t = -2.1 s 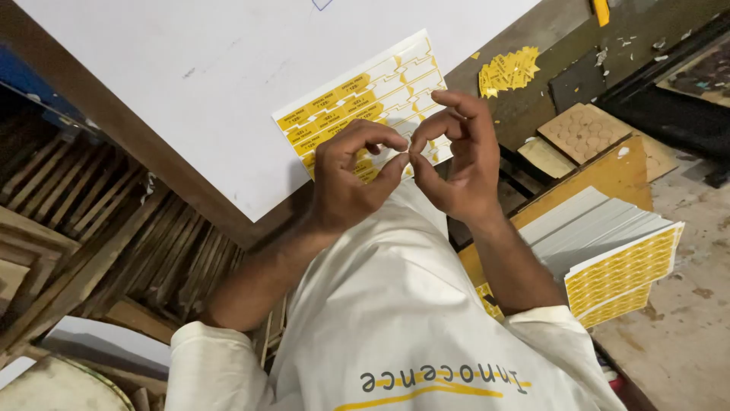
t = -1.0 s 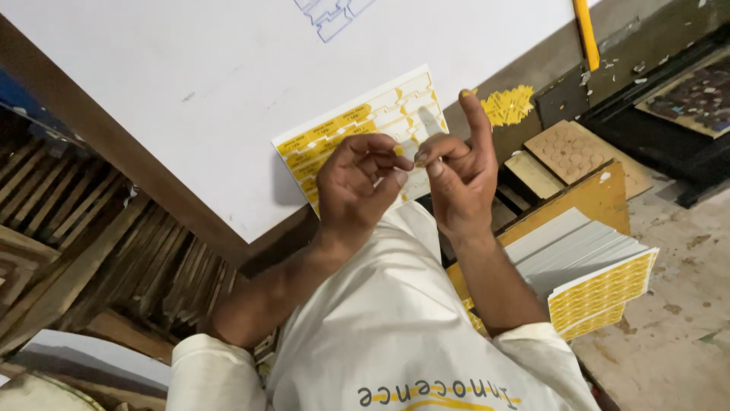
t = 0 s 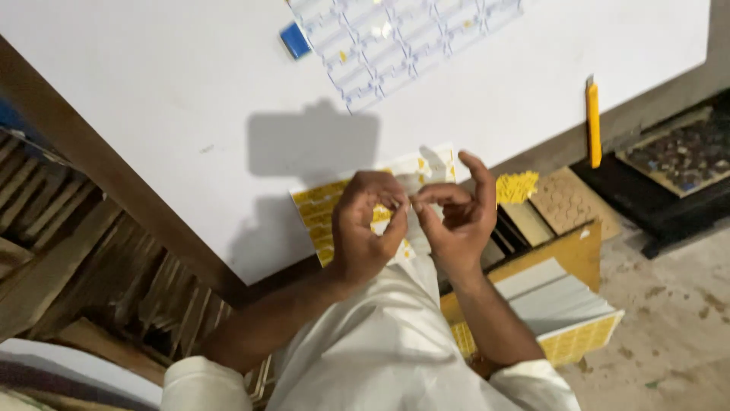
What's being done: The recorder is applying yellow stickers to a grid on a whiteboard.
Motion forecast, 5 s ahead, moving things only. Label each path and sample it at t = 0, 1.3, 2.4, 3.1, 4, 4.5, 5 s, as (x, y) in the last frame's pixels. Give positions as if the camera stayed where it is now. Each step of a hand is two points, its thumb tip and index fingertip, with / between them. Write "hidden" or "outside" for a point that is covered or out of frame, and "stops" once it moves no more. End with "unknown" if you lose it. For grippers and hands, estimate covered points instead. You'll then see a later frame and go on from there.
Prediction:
sheet of yellow price stickers: (376, 210) (381, 162) (385, 188) stops
left hand: (405, 208)/(397, 188) (343, 207)/(325, 167) (295, 182)/(231, 159) (203, 85)/(83, 31) (204, 57)/outside (199, 61)/outside (208, 59)/outside
right hand: (418, 203)/(461, 155) (477, 192)/(515, 161) (470, 258)/(519, 232) (505, 131)/(615, 69) (517, 84)/(629, 6) (454, 63)/outside (450, 41)/outside

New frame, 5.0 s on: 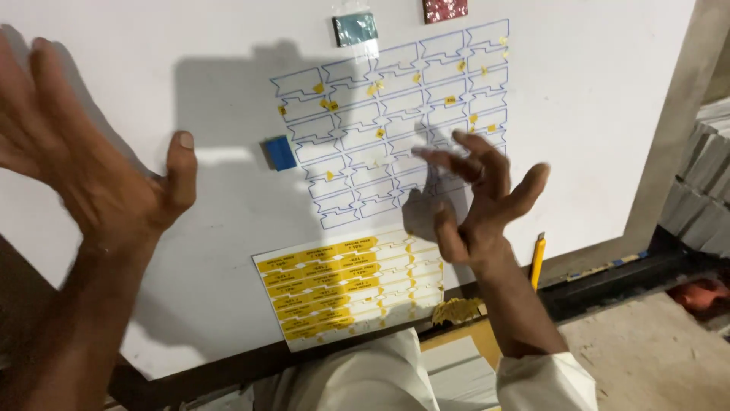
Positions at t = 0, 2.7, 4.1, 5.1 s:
left hand: (181, 147)/(54, 60) (154, 136)/(108, 73) (161, 145)/(118, 131) (158, 144)/(143, 133)
right hand: (443, 200)/(531, 166) (431, 161)/(514, 125) (413, 138)/(494, 97) (410, 136)/(484, 88)

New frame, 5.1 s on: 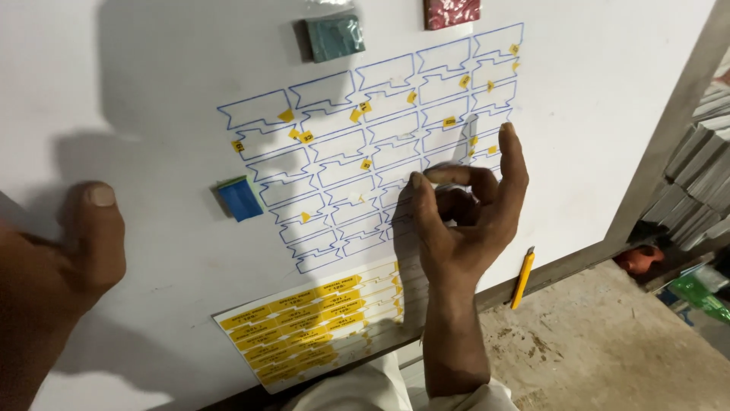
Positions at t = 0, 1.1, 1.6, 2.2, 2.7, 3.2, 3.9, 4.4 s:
small plain yellow sticker piece: hidden hidden hidden (120, 244) (397, 296) (408, 302) (358, 306) (365, 299)
right hand: (419, 180)/(507, 133) (415, 154)/(531, 107) (418, 167)/(533, 114) (465, 216)/(545, 151) (419, 300)/(475, 226) (417, 305)/(458, 230) (388, 309)/(421, 242) (377, 309)/(417, 249)

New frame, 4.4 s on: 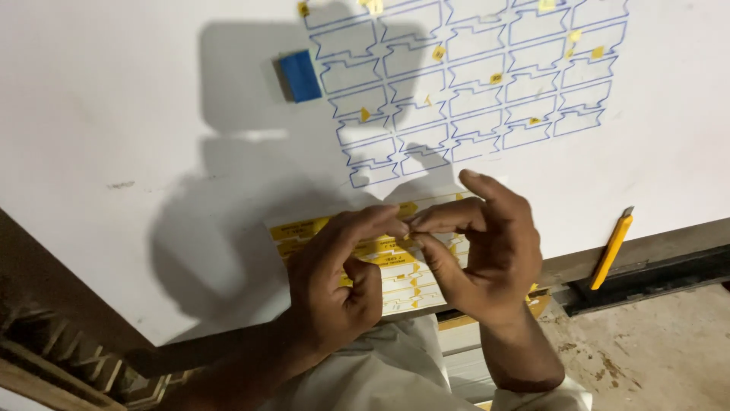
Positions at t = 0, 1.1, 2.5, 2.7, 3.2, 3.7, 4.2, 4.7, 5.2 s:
yellow utility knife: (613, 249) (613, 249) (613, 249) (613, 249) (613, 249) (597, 233) (590, 239) (446, 280) (423, 275)
small plain yellow sticker piece: (408, 229) (459, 88) (455, 81) (455, 81) (455, 81) hidden hidden hidden hidden
left hand: (354, 257)/(386, 203) (415, 153)/(431, 112) (415, 146)/(432, 104) (409, 173)/(430, 124) (275, 263)/(266, 238) (242, 273)/(219, 246) (236, 272)/(224, 253) (285, 301)/(283, 294) (338, 304)/(320, 274)
right hand: (420, 240)/(473, 173) (475, 89)/outside (444, 54)/outside (434, 81)/outside (445, 151)/(533, 58) (572, 263)/(584, 267) (570, 261)/(579, 250) (448, 288)/(448, 271) (428, 285)/(423, 272)

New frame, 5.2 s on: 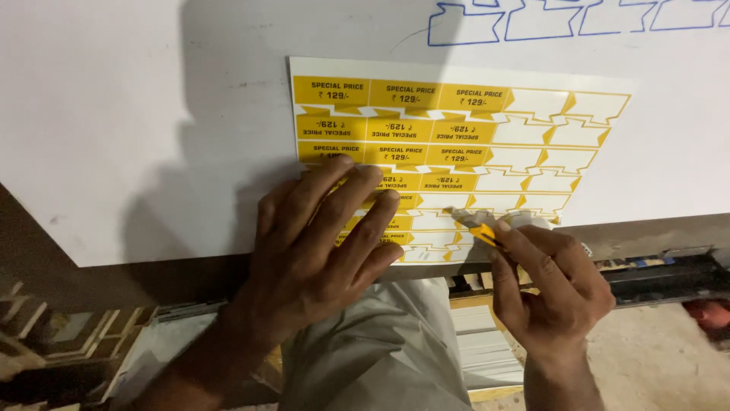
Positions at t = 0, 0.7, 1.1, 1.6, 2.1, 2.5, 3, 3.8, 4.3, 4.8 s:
yellow utility knife: (488, 236) (493, 228) (493, 229) (491, 227) (500, 228) (506, 227) (521, 221) (573, 270) (541, 295) (591, 370)
yellow price sticker: (448, 182) (448, 182) (448, 182) (448, 182) (463, 188) (443, 198) (465, 217) (502, 248) (488, 280) (485, 288)
left hand: (394, 246)/(387, 197) (416, 227)/(433, 196) (441, 210)/(451, 182) (448, 208)/(457, 184) (450, 198)/(455, 181) (419, 199)/(426, 201) (447, 197)/(465, 168) (482, 254)/(487, 210) (482, 280)/(493, 254) (473, 291)/(485, 258)
right hand: (500, 245)/(508, 223) (506, 254)/(500, 212) (499, 253)/(498, 212) (498, 249)/(494, 207) (494, 241)/(496, 206) (515, 226)/(519, 205) (469, 209)/(543, 144) (517, 253)/(609, 204) (484, 276)/(586, 230) (533, 318)/(654, 336)

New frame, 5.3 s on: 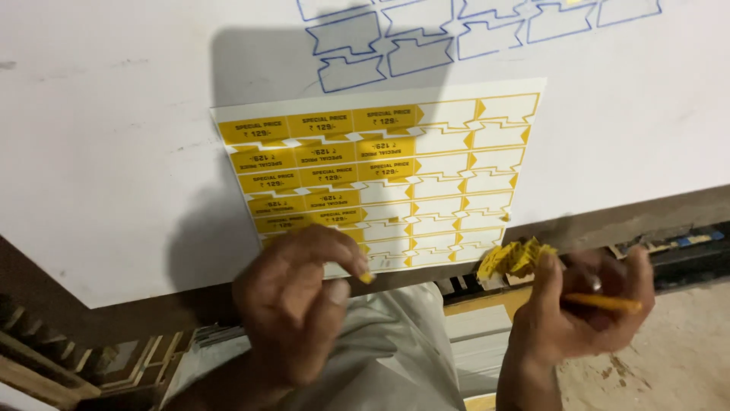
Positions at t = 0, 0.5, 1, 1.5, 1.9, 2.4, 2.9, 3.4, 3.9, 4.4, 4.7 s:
yellow utility knife: (600, 303) (487, 319) (475, 326) (479, 329) (515, 369) (531, 260) (612, 225) (607, 155) (652, 82) outside outside
yellow price sticker: (366, 277) (380, 293) (394, 307) (407, 320) (423, 291) (447, 249) (536, 174) (530, 56) hidden hidden hidden
left hand: (342, 281)/(347, 252) (406, 335)/(383, 325) (395, 341)/(369, 323) (406, 325)/(397, 313) (412, 308)/(409, 285) (427, 267)/(425, 230) (509, 198)/(499, 139) (503, 90)/outside (527, 30)/outside outside outside
right hand: (552, 257)/(630, 259) (428, 341)/(460, 272) (419, 331)/(476, 266) (422, 325)/(484, 270) (438, 322)/(554, 317) (500, 269)/(538, 186) (541, 212)/(633, 148) (506, 141)/(663, 63) (534, 81)/outside outside outside

